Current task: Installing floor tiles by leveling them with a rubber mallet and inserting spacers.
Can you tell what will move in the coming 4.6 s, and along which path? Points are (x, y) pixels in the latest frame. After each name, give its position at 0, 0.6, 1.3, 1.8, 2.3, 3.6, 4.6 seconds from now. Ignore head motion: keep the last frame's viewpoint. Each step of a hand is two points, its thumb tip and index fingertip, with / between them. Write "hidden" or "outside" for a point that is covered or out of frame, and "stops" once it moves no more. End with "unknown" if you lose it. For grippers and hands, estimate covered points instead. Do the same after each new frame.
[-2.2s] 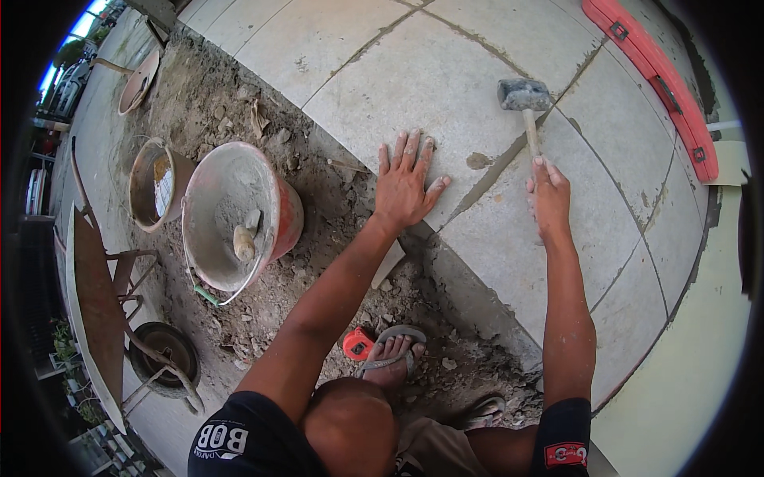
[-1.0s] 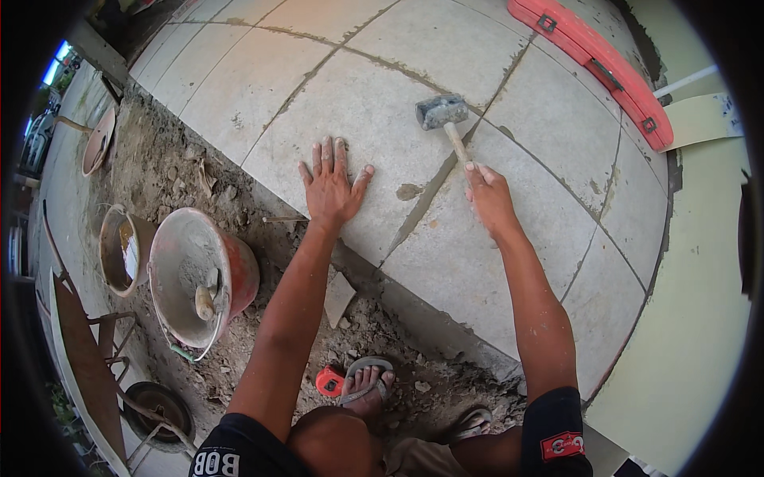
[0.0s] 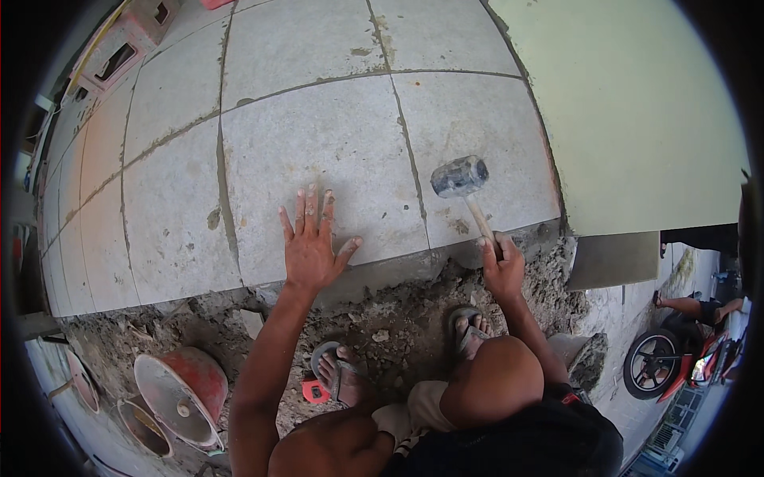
rubber mallet with wooden handle: (464, 187) (542, 216) (541, 216) (541, 208) (543, 179) (509, 117) (509, 117)
left hand: (358, 239)/(326, 196) (436, 252)/(431, 204) (437, 253)/(434, 207) (438, 255)/(441, 213) (439, 251)/(446, 216) (446, 249)/(448, 215) unknown
right hand: (481, 243)/(489, 244) (524, 260)/(521, 265) (526, 258)/(525, 257) (531, 250)/(528, 252) (535, 220)/(537, 220) (473, 180)/(492, 153) (476, 178)/(494, 151)

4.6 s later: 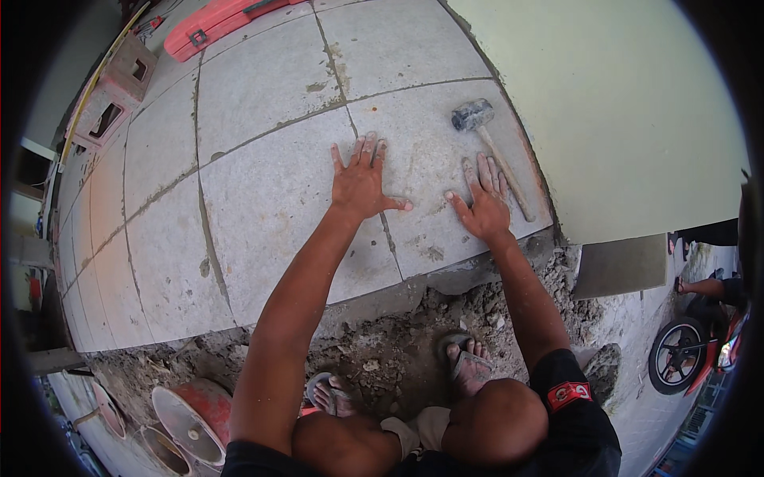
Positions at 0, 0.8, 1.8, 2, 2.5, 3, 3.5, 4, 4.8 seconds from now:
rubber mallet with wooden handle: (477, 124) (477, 124) (494, 105) (497, 105) (471, 98) (463, 100) (458, 100) stops
right hand: (451, 196)/(469, 162) (458, 192)/(470, 168) (501, 134)/(485, 140) (501, 134)/(485, 140) (482, 134)/(476, 143) (469, 136)/(470, 144) (471, 140)/(472, 145) (477, 145)/(487, 130) (479, 147)/(490, 130)

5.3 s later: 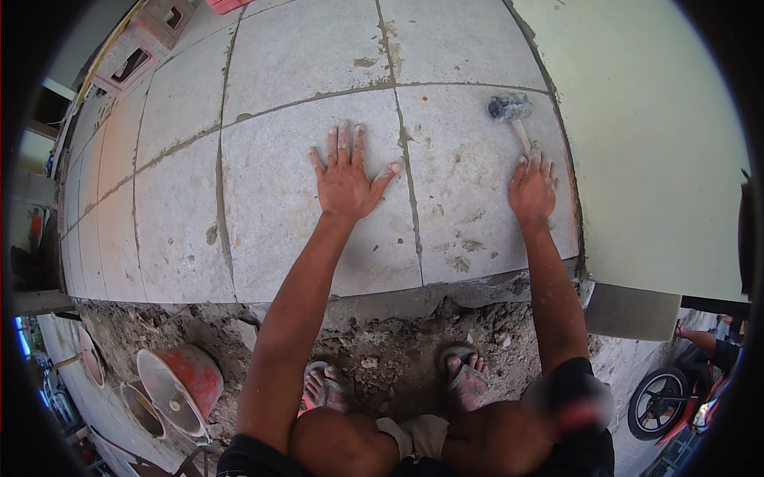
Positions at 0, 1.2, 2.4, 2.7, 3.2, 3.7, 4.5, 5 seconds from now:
thin stick-like rod: hidden hidden hidden hidden hidden (173, 351) (554, 403) (564, 389)

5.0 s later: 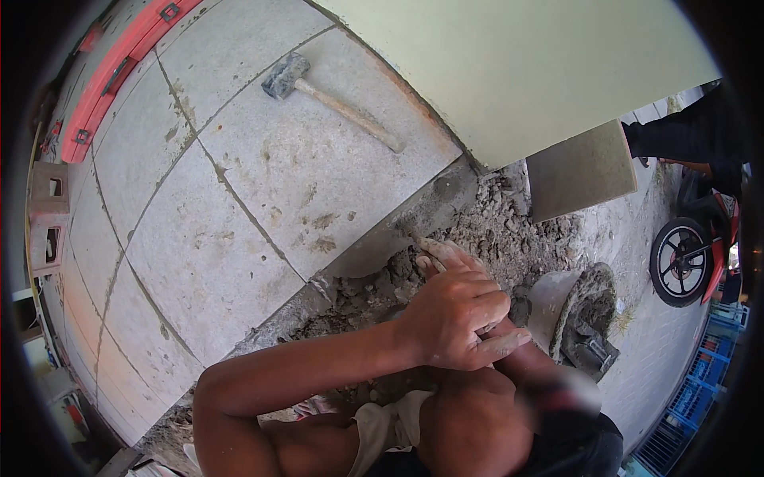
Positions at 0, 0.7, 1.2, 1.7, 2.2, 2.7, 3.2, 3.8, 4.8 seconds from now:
rubber mallet with wooden handle: (294, 81) (294, 81) (294, 81) (294, 81) (294, 81) (294, 81) (357, 52) (605, 371) (481, 246)
thin stick-like rod: (486, 333) (479, 300) (447, 253) (443, 248) (440, 244) (438, 240) (432, 232) (442, 230) (430, 222)
left hand: (521, 339)/(479, 326) (514, 296)/(476, 298) (486, 244)/(450, 256) (484, 238)/(450, 252) (486, 233)/(450, 242) (480, 226)/(444, 238) (463, 218)/(435, 229) (467, 215)/(439, 223) (458, 208)/(435, 217)
right hand: (442, 263)/(431, 243) (446, 248)/(421, 227) (440, 260)/(421, 235) (432, 264)/(420, 244) (426, 244)/(421, 227) (392, 132)/(397, 116) (429, 119)/(432, 121) (547, 351)/(554, 323) (519, 313)/(527, 297)

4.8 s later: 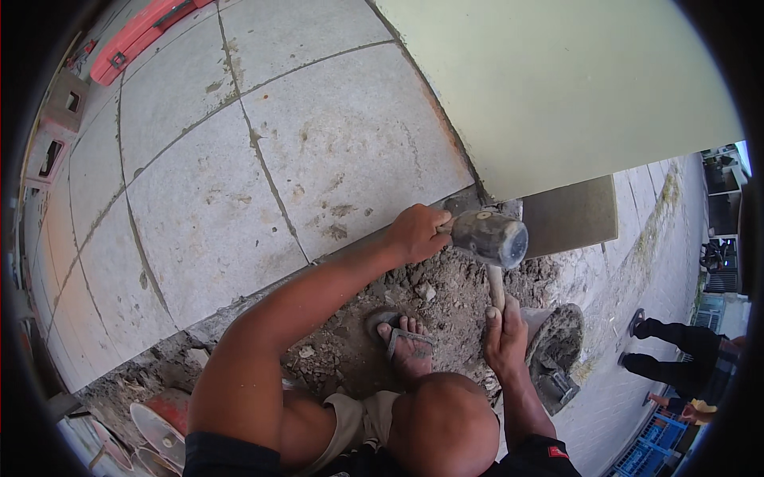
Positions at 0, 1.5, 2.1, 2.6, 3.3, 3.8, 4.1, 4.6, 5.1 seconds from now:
rubber mallet with wooden handle: (491, 249) (560, 288) (506, 229) (483, 205) (470, 199) (478, 203) (466, 200) (465, 199) (461, 196)
left hand: (464, 224)/(440, 229) (463, 215)/(437, 222) (429, 239)/(419, 196) (364, 188)/(349, 132) unknown
right hand: (503, 323)/(509, 312) (516, 324)/(504, 312) (502, 285)/(487, 292) (488, 256)/(479, 269) (477, 249)/(474, 264) (480, 253)/(473, 265) (470, 251)/(469, 263) (468, 249)/(467, 262) (469, 244)/(468, 257)

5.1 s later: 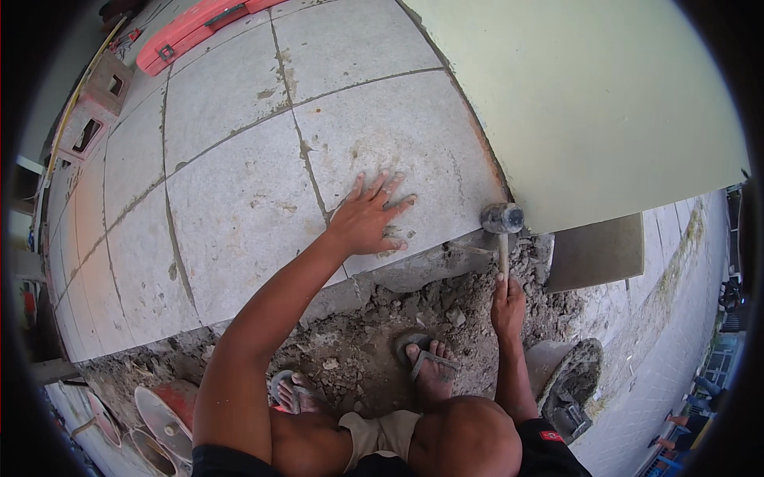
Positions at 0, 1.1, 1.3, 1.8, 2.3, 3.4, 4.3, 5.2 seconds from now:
rubber mallet with wooden handle: (503, 228) (454, 135) (443, 116) stops
small flat tile shard (spacer): hidden hidden hidden hidden hidden hidden (536, 282) (458, 246)
right hand: (504, 276)/(502, 288) (482, 187)/(488, 186) (469, 160)/(477, 161) (473, 172)/(485, 157) (444, 319)/(454, 313) (525, 294)/(530, 291) (549, 283)/(544, 278) (473, 248)/(465, 235)

